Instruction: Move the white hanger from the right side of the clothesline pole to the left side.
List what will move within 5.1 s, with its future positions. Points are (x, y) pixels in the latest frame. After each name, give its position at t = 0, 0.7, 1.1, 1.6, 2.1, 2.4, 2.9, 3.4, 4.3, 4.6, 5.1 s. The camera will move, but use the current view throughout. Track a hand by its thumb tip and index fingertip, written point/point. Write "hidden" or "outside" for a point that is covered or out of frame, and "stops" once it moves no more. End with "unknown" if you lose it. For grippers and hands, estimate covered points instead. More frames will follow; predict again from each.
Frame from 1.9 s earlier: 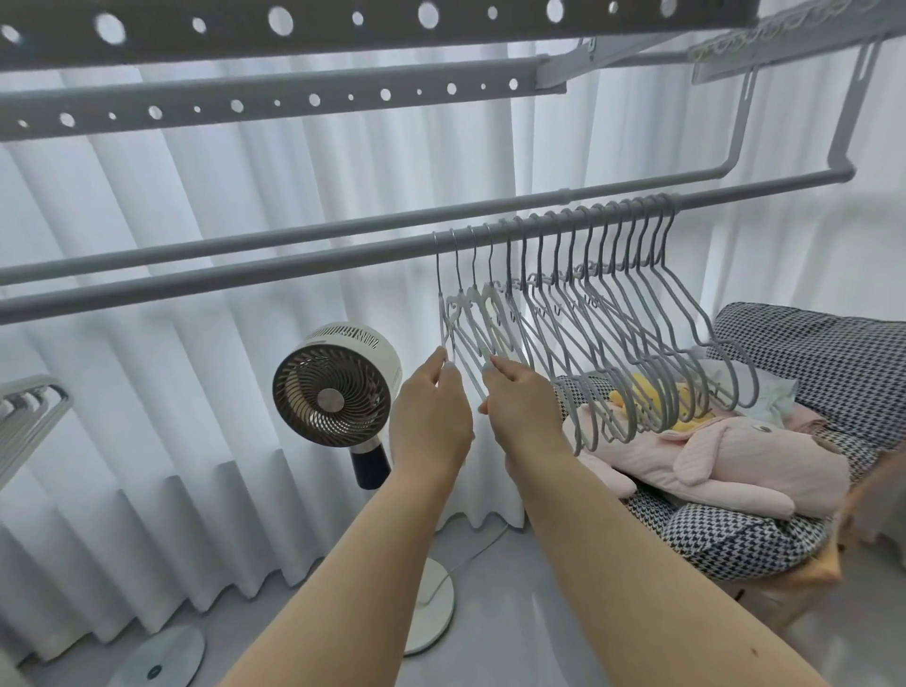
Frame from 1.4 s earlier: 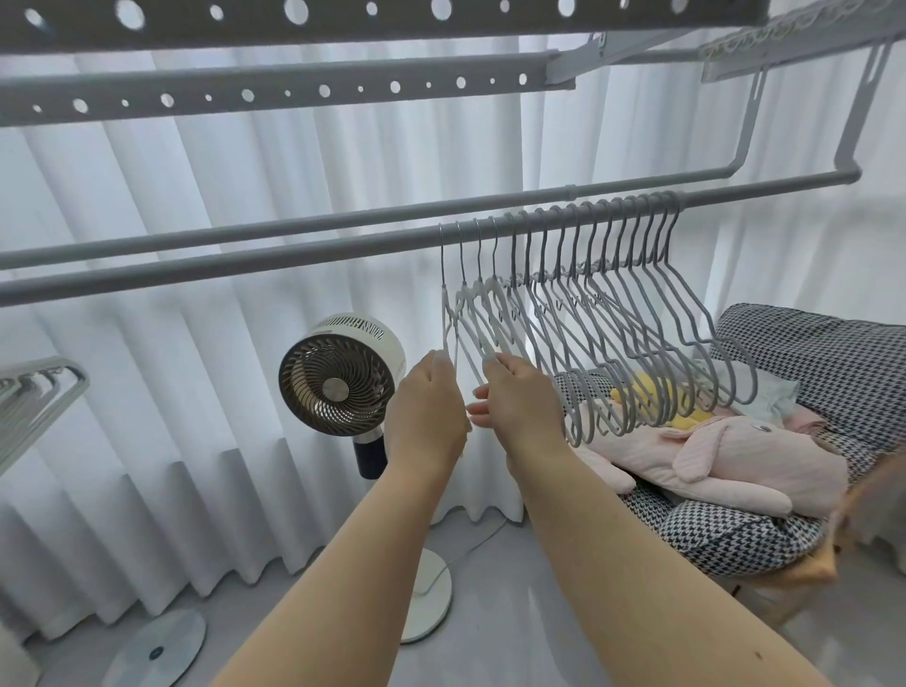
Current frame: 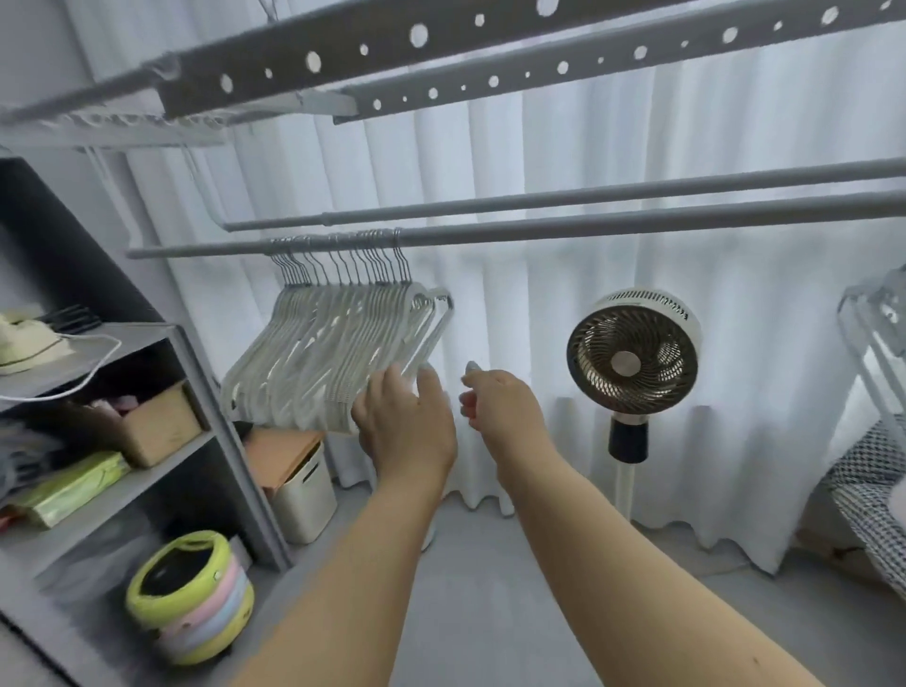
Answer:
white hanger: (422, 340) (398, 340) (403, 339) (438, 336) (559, 334) (666, 342) (812, 338) (866, 338) (896, 334) stops
white hanger: hidden (373, 341) (381, 339) (408, 334) (533, 331) (619, 336) (753, 331) (814, 333) (845, 331) stops
left hand: (418, 367)/(407, 362) (350, 370)/(372, 378) (366, 355)/(388, 361) (403, 346)/(423, 367) (520, 360)/(524, 361) (608, 365)/(621, 357) (760, 354)/(758, 332) (812, 352)/(811, 329) (858, 355)/(841, 328) (858, 353)/(842, 329) (862, 354)/(850, 328)
right hand: (465, 363)/(455, 389) (374, 374)/(374, 384) (385, 375)/(386, 378) (450, 353)/(438, 378) (571, 362)/(555, 376) (670, 365)/(650, 381) (826, 374)/(789, 385) (882, 365)/(840, 384) (904, 357)/(869, 372) stops

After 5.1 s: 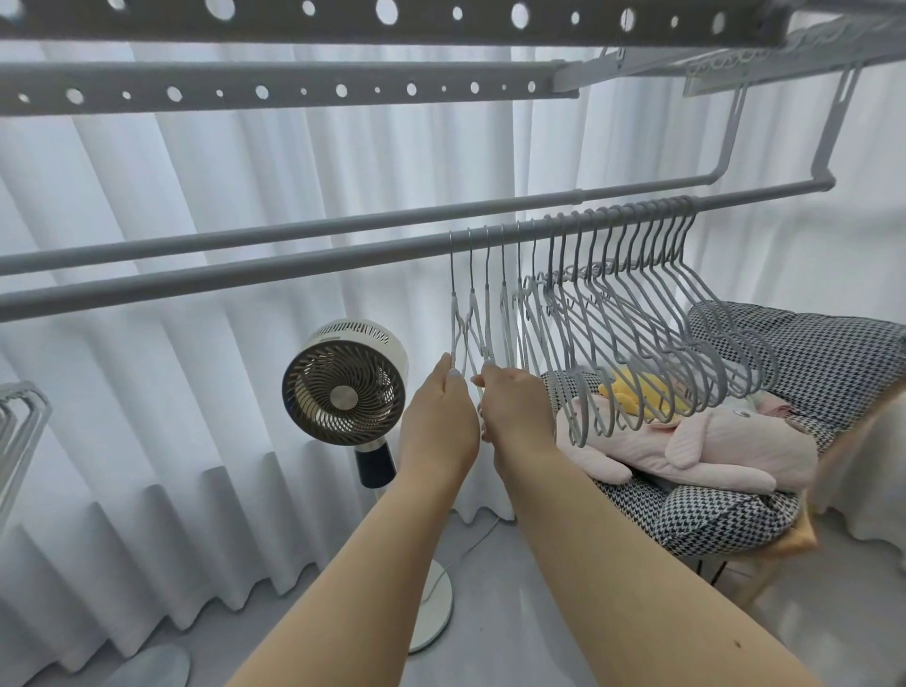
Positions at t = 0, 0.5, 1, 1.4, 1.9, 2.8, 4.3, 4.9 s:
white hanger: hidden hidden hidden hidden hidden outside outside (20, 457)
white hanger: hidden hidden hidden hidden hidden hidden outside (12, 455)
left hand: (453, 372)/(453, 346) (452, 372)/(450, 346) (447, 367)/(463, 378) (436, 375)/(457, 404) (411, 387)/(418, 409) outside outside (45, 484)/(52, 484)
right hand: (487, 366)/(469, 384) (482, 370)/(468, 389) (486, 374)/(471, 398) (500, 364)/(479, 406) (511, 370)/(497, 391) outside outside (73, 481)/(73, 514)

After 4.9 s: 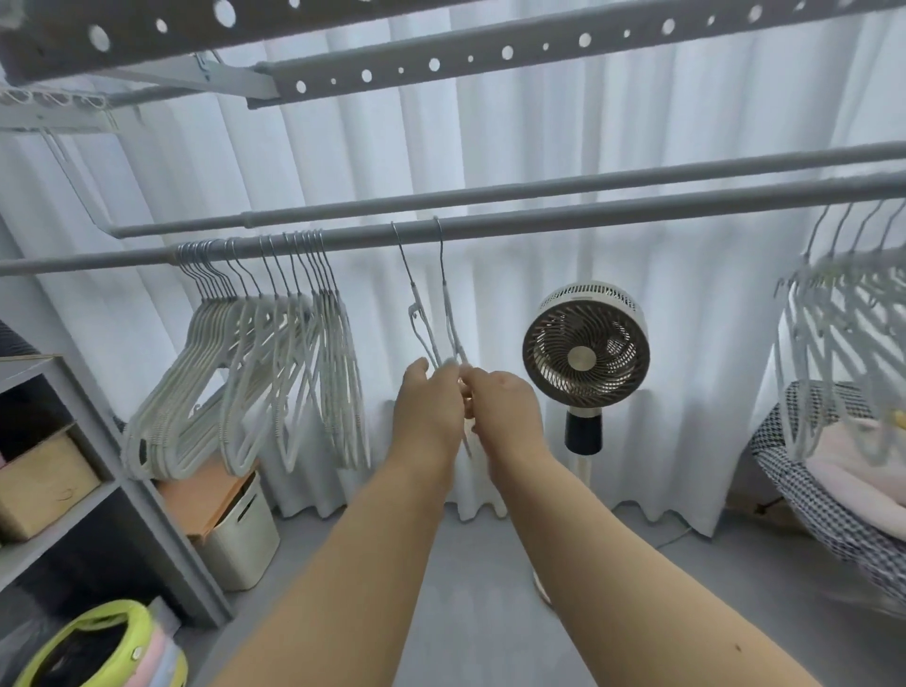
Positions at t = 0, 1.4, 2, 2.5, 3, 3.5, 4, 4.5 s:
white hanger: (454, 343) (815, 319) (842, 313) (845, 315) (842, 313) (831, 317) (829, 320) (870, 320)
white hanger: (426, 343) (710, 321) (745, 319) (753, 320) (758, 319) (758, 318) (761, 321) (762, 333)
left hand: (453, 369)/(436, 371) (725, 351)/(735, 329) (759, 342)/(760, 320) (765, 339)/(767, 313) (771, 336)/(773, 311) (756, 341)/(781, 371) (776, 334)/(783, 381) (704, 343)/(697, 370)
right hand: (462, 372)/(459, 397) (788, 347)/(812, 387) (813, 343)/(829, 374) (816, 341)/(833, 375) (815, 344)/(828, 376) (809, 336)/(787, 364) (823, 341)/(799, 365) (815, 309)/(807, 323)

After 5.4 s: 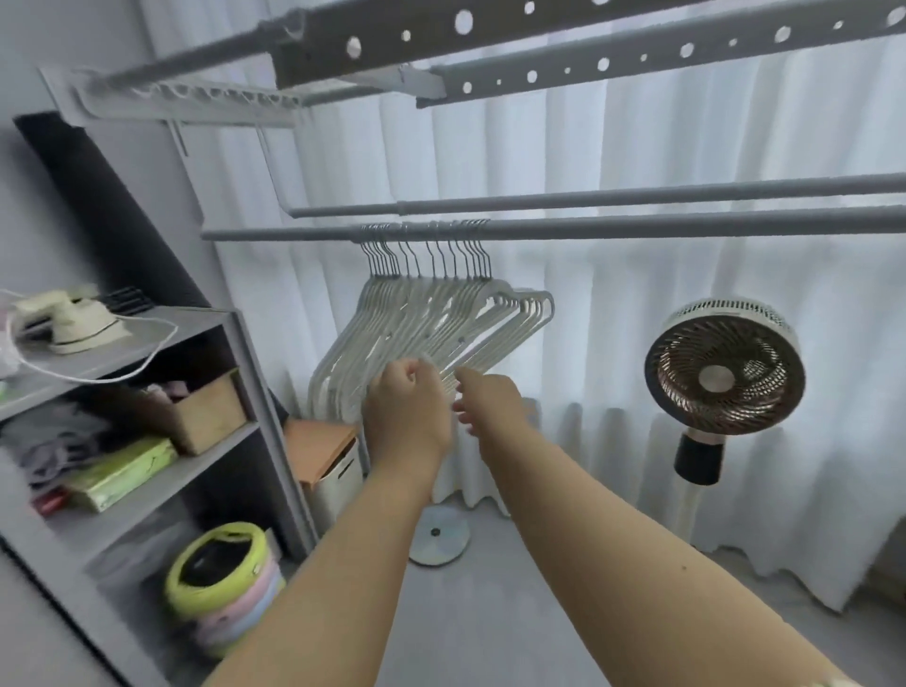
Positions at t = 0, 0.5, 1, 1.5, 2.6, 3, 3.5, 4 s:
white hanger: (495, 333) (480, 329) (504, 339) (621, 340) outside outside outside outside
white hanger: hidden hidden (474, 337) (575, 337) (865, 359) outside outside outside
left hand: (417, 356)/(435, 374) (393, 360)/(405, 384) (457, 374)/(473, 386) (564, 365)/(589, 377) (898, 381)/outside outside outside outside
right hand: (450, 370)/(446, 395) (418, 363)/(421, 370) (483, 362)/(478, 375) (608, 369)/(615, 351) outside outside outside outside

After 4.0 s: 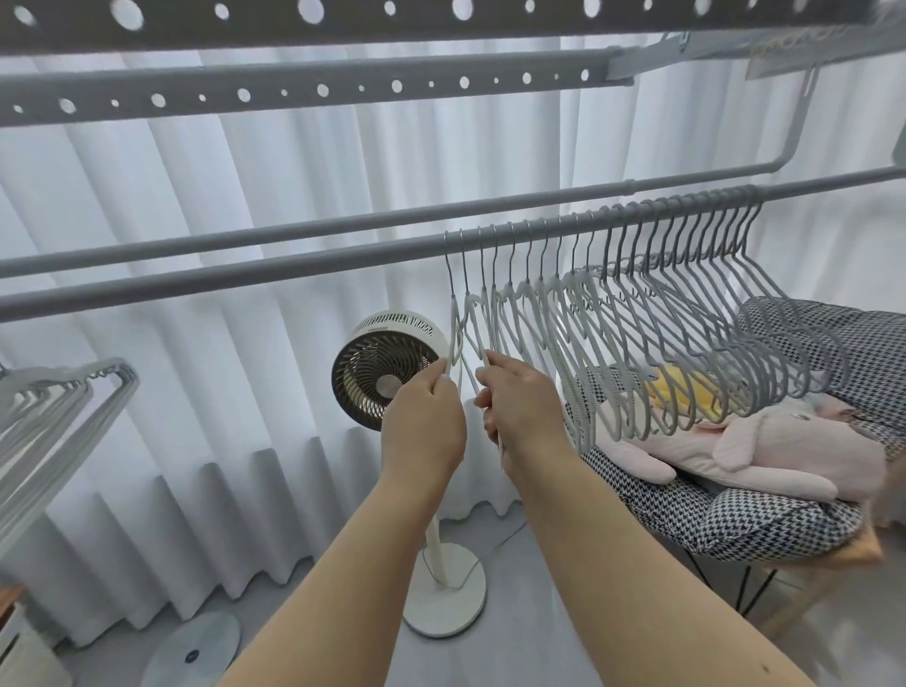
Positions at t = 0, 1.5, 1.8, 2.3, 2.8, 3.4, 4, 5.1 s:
white hanger: hidden hidden hidden outside outside outside outside (241, 397)
white hanger: hidden hidden hidden hidden hidden outside outside (175, 409)
left hand: (442, 382)/(453, 354) (424, 401)/(437, 452) (338, 419)/(346, 469) outside outside outside outside (150, 440)/(161, 410)
right hand: (482, 374)/(480, 346) (481, 385)/(490, 367) (376, 398)/(380, 395) (58, 518)/(68, 523) outside outside outside (225, 426)/(239, 408)

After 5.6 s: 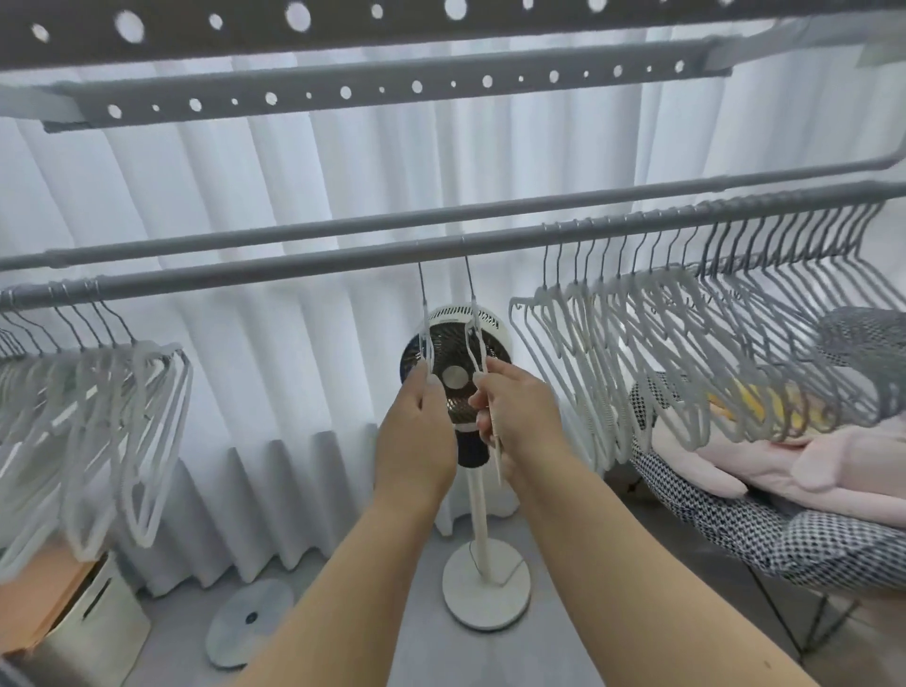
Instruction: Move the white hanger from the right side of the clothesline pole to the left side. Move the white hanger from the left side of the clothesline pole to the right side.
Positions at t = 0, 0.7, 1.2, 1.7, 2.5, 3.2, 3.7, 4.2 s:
white hanger: (481, 368) (539, 350) (539, 350) (540, 351) (541, 358) (535, 363) stops
white hanger: (428, 363) (513, 345) (515, 344) (519, 345) (517, 352) (516, 365) stops
left hand: (426, 375)/(423, 352) (511, 355)/(510, 338) (514, 353)/(513, 336) (518, 355)/(517, 338) (512, 366)/(536, 403) (411, 394)/(431, 407) (241, 444)/(274, 457) (100, 492)/(136, 511)
right hand: (476, 380)/(481, 355) (541, 370)/(531, 345) (543, 368)/(539, 343) (542, 366)/(540, 346) (546, 356)/(536, 360) (441, 362)/(449, 357) (265, 421)/(271, 429) (156, 466)/(158, 489)

